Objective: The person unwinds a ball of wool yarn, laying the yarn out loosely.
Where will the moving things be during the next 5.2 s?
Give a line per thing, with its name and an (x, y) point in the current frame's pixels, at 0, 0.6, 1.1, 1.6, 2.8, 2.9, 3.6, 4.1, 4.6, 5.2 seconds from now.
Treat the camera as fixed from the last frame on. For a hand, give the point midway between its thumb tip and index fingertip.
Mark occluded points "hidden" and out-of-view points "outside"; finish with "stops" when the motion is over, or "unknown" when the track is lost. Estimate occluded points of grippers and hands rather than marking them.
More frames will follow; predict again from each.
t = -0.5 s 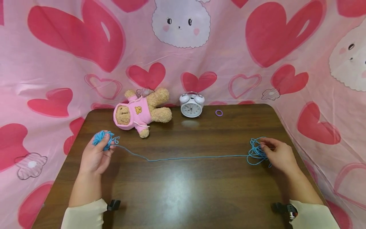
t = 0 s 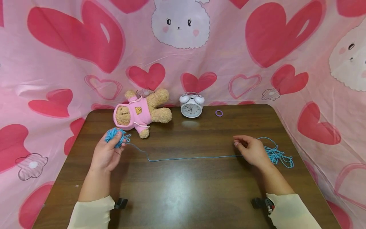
ball of blue yarn: (116, 137) (134, 135) (147, 132) (152, 130) (133, 136) (132, 137) (130, 142) (127, 143) (121, 142) (114, 144)
left hand: (118, 132) (138, 130) (150, 128) (155, 125) (136, 131) (135, 133) (132, 138) (129, 137) (123, 138) (114, 138)
right hand: (237, 141) (206, 144) (184, 149) (172, 152) (194, 146) (197, 146) (221, 145) (239, 142) (257, 140) (282, 141)

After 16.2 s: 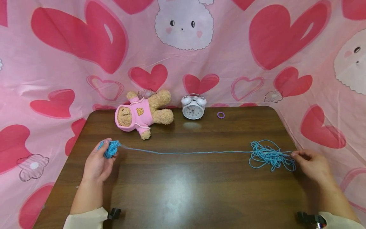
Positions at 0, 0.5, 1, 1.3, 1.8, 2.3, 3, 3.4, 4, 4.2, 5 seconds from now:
ball of blue yarn: (109, 149) (111, 149) (115, 147) (117, 147) (121, 145) (129, 144) (136, 139) (143, 139) (150, 139) (152, 140) (148, 141)
left hand: (107, 141) (107, 140) (111, 139) (114, 139) (119, 138) (127, 137) (138, 137) (146, 138) (154, 139) (156, 139) (152, 140)
right hand: (298, 156) (298, 161) (295, 157) (284, 153) (264, 145) (240, 142) (210, 143) (193, 146) (174, 149) (170, 151) (170, 152)

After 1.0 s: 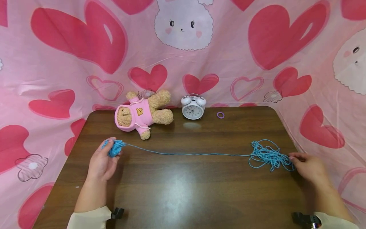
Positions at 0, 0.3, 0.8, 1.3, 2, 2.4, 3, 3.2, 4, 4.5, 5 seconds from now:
ball of blue yarn: (114, 148) (117, 147) (121, 145) (129, 144) (136, 140) (142, 139) (150, 139) (152, 140) (147, 141) (143, 141) (142, 143)
left hand: (111, 139) (113, 139) (119, 138) (126, 137) (138, 137) (145, 138) (154, 139) (156, 139) (151, 140) (147, 141) (145, 143)
right hand: (294, 157) (283, 153) (263, 145) (240, 142) (210, 143) (192, 146) (174, 149) (169, 151) (169, 152) (181, 149) (192, 147)

